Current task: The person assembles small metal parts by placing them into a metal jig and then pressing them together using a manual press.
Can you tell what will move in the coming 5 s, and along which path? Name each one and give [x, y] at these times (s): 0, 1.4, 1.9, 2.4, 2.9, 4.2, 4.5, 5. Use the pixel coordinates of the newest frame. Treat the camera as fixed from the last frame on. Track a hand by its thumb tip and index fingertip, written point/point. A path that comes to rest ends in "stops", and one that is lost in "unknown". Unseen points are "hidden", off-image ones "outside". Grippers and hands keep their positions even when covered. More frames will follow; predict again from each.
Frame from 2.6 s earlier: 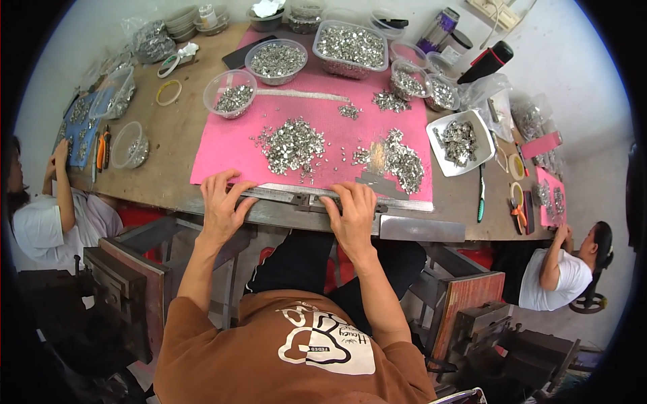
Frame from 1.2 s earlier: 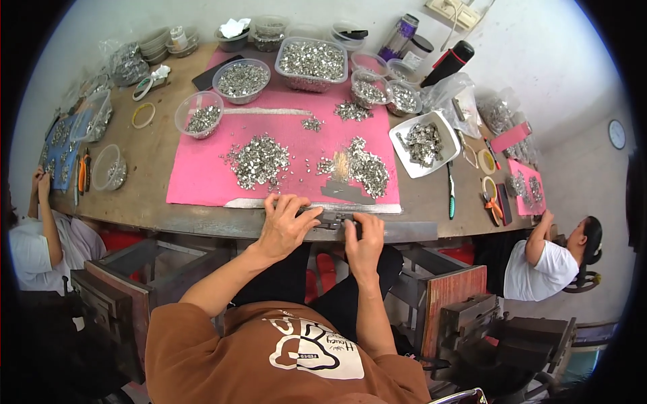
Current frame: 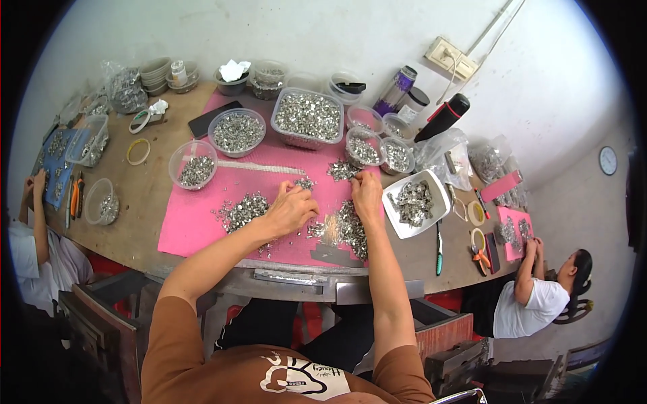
left hand: [313, 214]/[314, 213] [309, 274]/[309, 271] [307, 277]/[310, 274] [306, 275]/[309, 271] [304, 251]/[309, 240] [295, 246]/[298, 243] [299, 249]/[297, 246] [299, 256]/[300, 253]
right hand: [356, 179]/[357, 177] [336, 256]/[341, 255] [343, 263]/[345, 260] [339, 260]/[340, 255] [341, 264]/[344, 263] [334, 235]/[333, 231] [319, 185]/[319, 182] [317, 189]/[319, 187]

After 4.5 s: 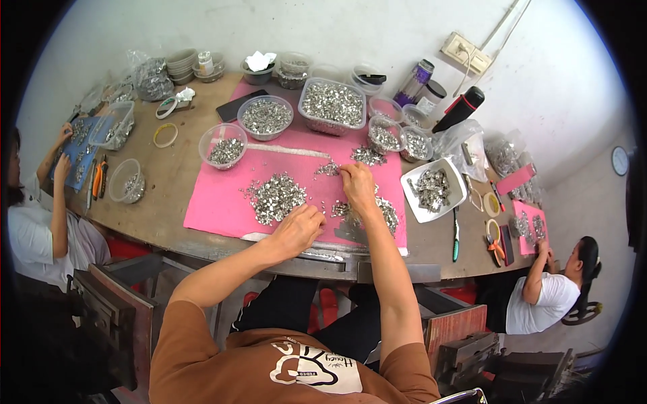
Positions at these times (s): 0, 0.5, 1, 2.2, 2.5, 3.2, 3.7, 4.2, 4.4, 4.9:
left hand: [322, 229]/[320, 226] [322, 235]/[323, 232] [327, 253]/[327, 250] [293, 253]/[296, 238] [282, 233]/[281, 229] [284, 234]/[280, 229] [283, 230]/[285, 227] [283, 228]/[285, 227] [283, 229]/[285, 227] [294, 248]/[293, 246]
right hand: [342, 170]/[342, 167] [340, 174]/[341, 171] [341, 227]/[343, 224] [333, 255]/[334, 252] [335, 260]/[334, 254] [355, 230]/[359, 228] [353, 233]/[357, 232] [342, 253]/[340, 251] [342, 253]/[340, 252] [339, 257]/[342, 253]

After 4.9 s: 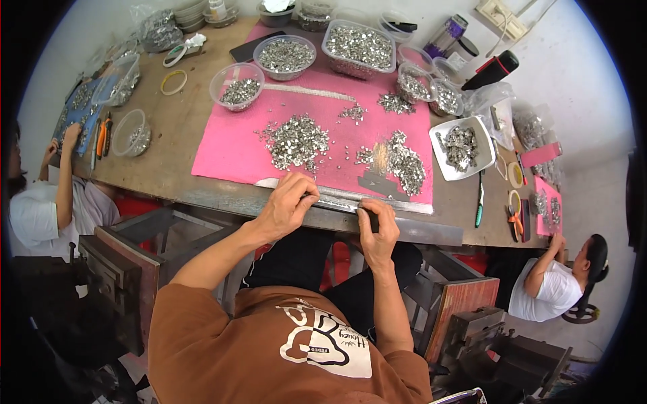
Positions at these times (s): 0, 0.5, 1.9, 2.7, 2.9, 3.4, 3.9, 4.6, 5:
left hand: [313, 197]/[312, 195] [314, 202]/[315, 197] [361, 168]/[368, 161] [346, 202]/[347, 199] [347, 204]/[348, 201] [349, 211]/[349, 206] [333, 210]/[339, 196] [330, 212]/[337, 203] [351, 235]/[351, 235]
right hand: [360, 209]/[364, 206] [361, 211]/[364, 208] [392, 191]/[392, 188] [387, 196]/[389, 195] [394, 199]/[394, 194] [383, 207]/[384, 202] [383, 202]/[382, 197] [382, 205]/[383, 200] [363, 245]/[363, 241]

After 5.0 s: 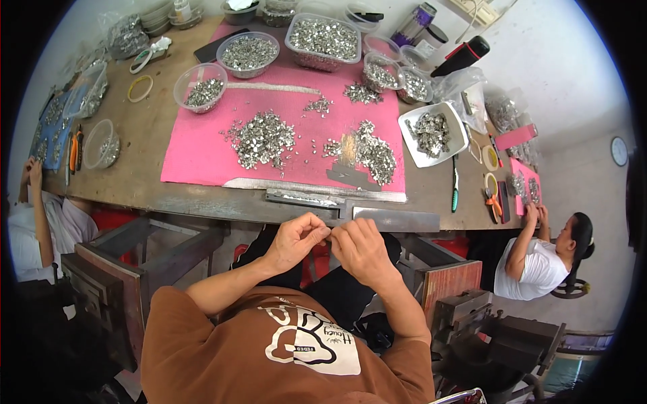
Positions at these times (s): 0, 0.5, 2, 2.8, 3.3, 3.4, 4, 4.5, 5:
left hand: [325, 230]/[326, 230] [322, 227]/[329, 233] [311, 240]/[312, 233] [310, 239]/[312, 232] [284, 176]/[285, 170] [285, 175]/[285, 171] [271, 180]/[277, 176] [279, 184]/[279, 179] [288, 197]/[287, 192]
right hand: [338, 238]/[338, 234] [330, 230]/[333, 227] [335, 201]/[338, 199] [333, 203]/[334, 200] [335, 206]/[335, 201] [334, 205]/[334, 200] [316, 170]/[313, 165] [302, 174]/[305, 170] [301, 196]/[303, 193]

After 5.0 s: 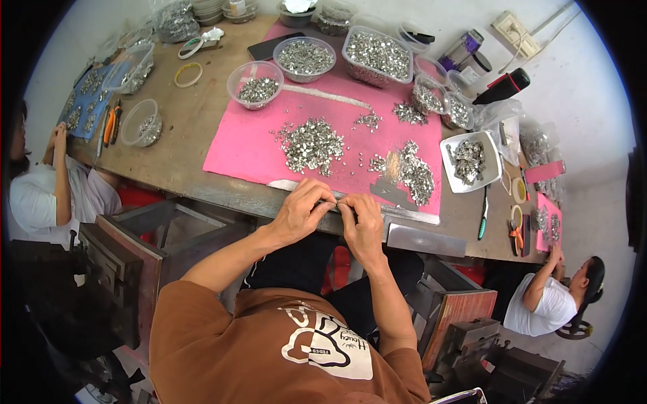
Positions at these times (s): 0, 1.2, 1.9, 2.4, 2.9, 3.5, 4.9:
left hand: [329, 205]/[329, 199] [321, 178]/[324, 172] [306, 183]/[310, 176] [309, 186]/[309, 182] [313, 189]/[313, 186] [337, 207]/[337, 202] [333, 195]/[331, 193]
right hand: [341, 206]/[344, 203] [344, 208]/[345, 205] [338, 184]/[333, 176] [355, 182]/[354, 177] [352, 185]/[354, 182] [348, 208]/[352, 206] [358, 206]/[362, 204]

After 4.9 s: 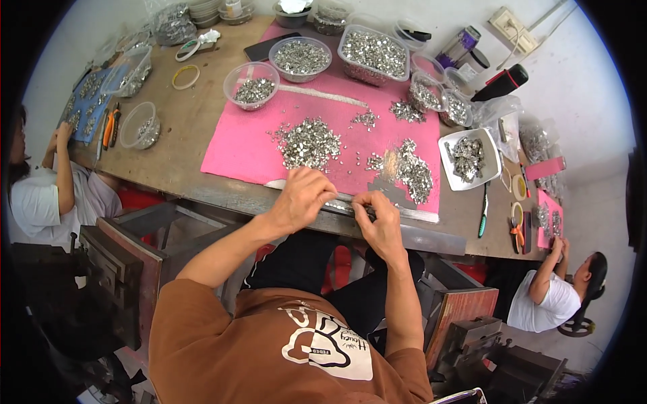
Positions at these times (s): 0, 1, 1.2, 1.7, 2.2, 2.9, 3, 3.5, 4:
long dark metal jig: [340, 208] [350, 210] [347, 211] [338, 207] [353, 214] [350, 211] [349, 210] [345, 212] [388, 233]
left hand: [331, 195]/[329, 193] [345, 213]/[346, 207] [344, 212]/[342, 207] [315, 173]/[315, 169] [349, 208]/[348, 205] [345, 215]/[351, 203] [343, 216]/[354, 198] [339, 220]/[345, 198] [364, 219]/[373, 206]
right hand: [356, 206]/[360, 203] [352, 184]/[352, 178] [331, 175]/[333, 170] [341, 183]/[348, 180] [343, 185]/[344, 179] [363, 212]/[366, 209] [361, 212]/[365, 208] [363, 224]/[367, 210] [408, 270]/[430, 252]

